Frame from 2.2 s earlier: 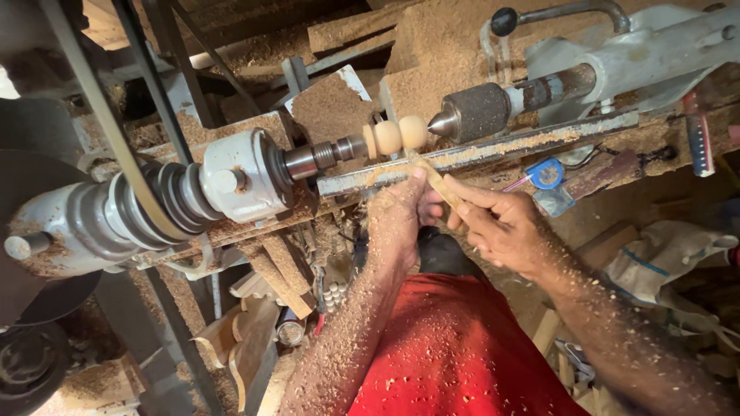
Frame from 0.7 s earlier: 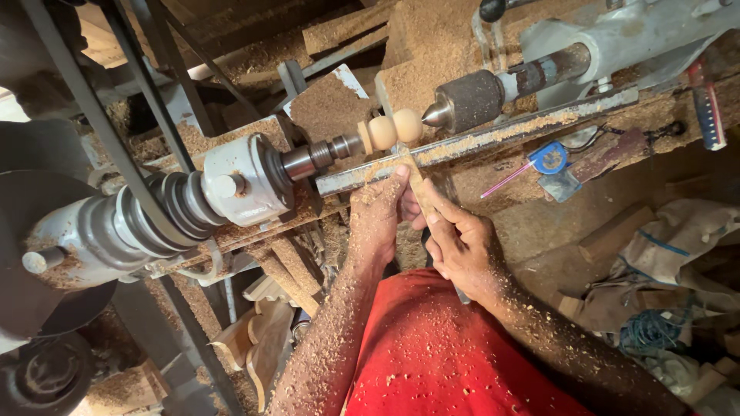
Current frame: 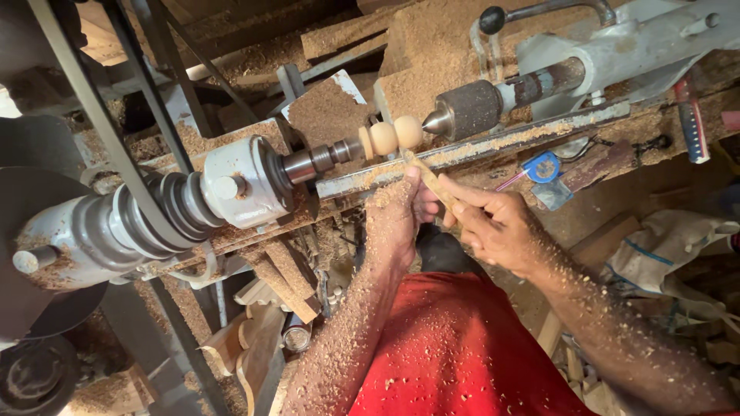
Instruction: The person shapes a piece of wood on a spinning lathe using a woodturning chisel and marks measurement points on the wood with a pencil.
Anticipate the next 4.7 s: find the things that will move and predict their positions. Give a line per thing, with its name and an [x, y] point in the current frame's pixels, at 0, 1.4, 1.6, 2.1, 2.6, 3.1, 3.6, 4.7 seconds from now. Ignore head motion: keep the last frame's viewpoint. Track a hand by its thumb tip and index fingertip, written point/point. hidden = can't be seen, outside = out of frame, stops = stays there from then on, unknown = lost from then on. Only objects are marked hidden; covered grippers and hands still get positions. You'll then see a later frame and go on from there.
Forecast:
flat woodturning chisel: [435, 185] [442, 169] [442, 173] [428, 187] [431, 188] [440, 183] [443, 179] [416, 196]
left hand: [414, 172]/[426, 178] [413, 169]/[432, 178] [413, 171]/[430, 176] [410, 171]/[422, 181] [412, 172]/[420, 177] [414, 172]/[427, 177] [415, 172]/[431, 177] [429, 236]/[440, 244]
right hand: [457, 208]/[439, 181] [471, 177]/[443, 161] [469, 184]/[447, 171] [445, 213]/[433, 183] [447, 216]/[436, 188] [464, 200]/[445, 175] [464, 193]/[444, 166] [421, 179]/[417, 156]

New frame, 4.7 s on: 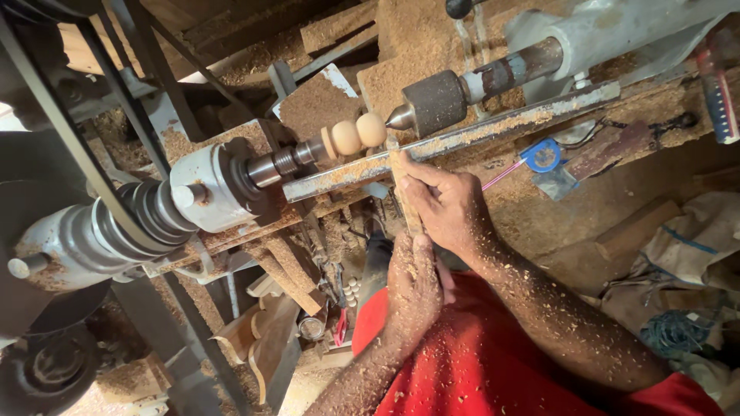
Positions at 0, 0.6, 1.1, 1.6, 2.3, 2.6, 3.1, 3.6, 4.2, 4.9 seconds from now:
flat woodturning chisel: [406, 199] [398, 197] [388, 196] [375, 192] [363, 187] [371, 190] [367, 191] [361, 188] [377, 193] [372, 195]
left hand: [422, 239]/[435, 245] [409, 241]/[419, 251] [381, 239]/[393, 253] [356, 227]/[367, 248] [334, 215]/[347, 238] [351, 220]/[366, 242] [344, 221]/[358, 243] [333, 211]/[345, 236] [356, 227]/[373, 249] [353, 229]/[367, 248]
right hand: [408, 182]/[404, 158] [403, 184]/[400, 160] [396, 186]/[395, 156] [395, 182]/[393, 156] [391, 190]/[388, 157] [393, 188]/[394, 154] [389, 191]/[390, 156] [388, 193]/[389, 158] [393, 192]/[395, 157] [389, 195]/[388, 163]

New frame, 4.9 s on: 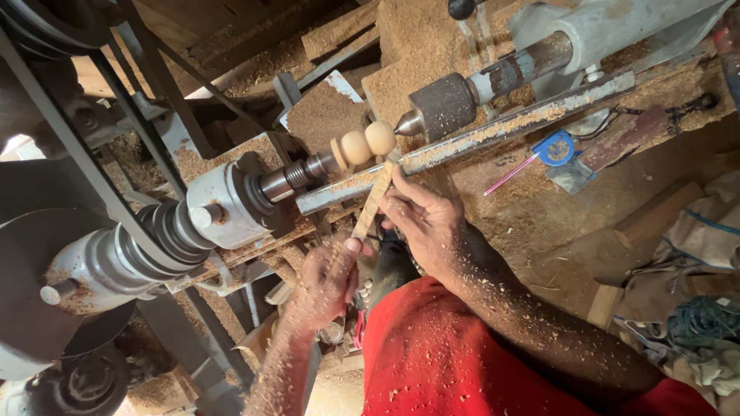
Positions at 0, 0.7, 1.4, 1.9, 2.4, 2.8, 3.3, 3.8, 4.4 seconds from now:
flat woodturning chisel: [372, 205] [363, 201] [401, 207] [395, 208] [380, 210] [365, 205] [361, 201] [441, 221] hidden
maroon sandpaper strip: [627, 139] [627, 139] [627, 139] [627, 139] [627, 139] [627, 139] [627, 139] [627, 139] [661, 165]
left hand: [354, 239]/[370, 257] [340, 233]/[357, 254] [405, 246]/[424, 256] [397, 248]/[415, 257] [368, 247]/[384, 264] [344, 241]/[360, 257] [331, 226]/[348, 246] [413, 248]/[419, 244] [508, 182]/[522, 157]
right hand: [390, 204]/[388, 172] [387, 206]/[387, 172] [405, 197]/[400, 164] [401, 199]/[395, 168] [393, 203]/[390, 175] [388, 206]/[384, 177] [389, 207]/[387, 177] [499, 229]/[494, 214] [601, 177]/[629, 182]

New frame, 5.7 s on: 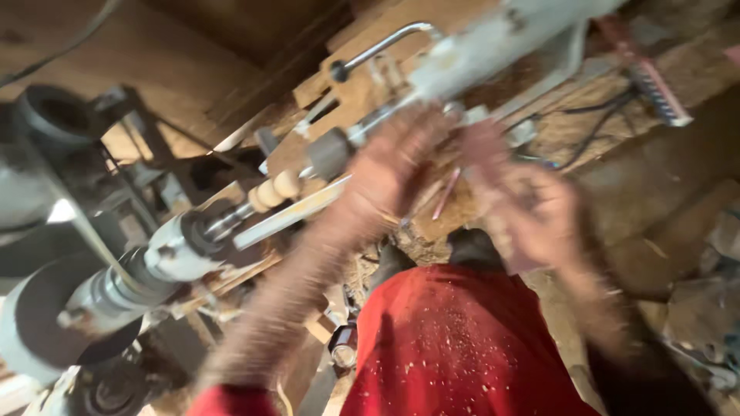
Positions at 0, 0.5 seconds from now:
maroon sandpaper strip: [495, 173] [281, 193]
left hand: [436, 180]/[445, 129] [257, 209]/[263, 209]
right hand: [485, 189]/[486, 172] [298, 227]/[281, 203]

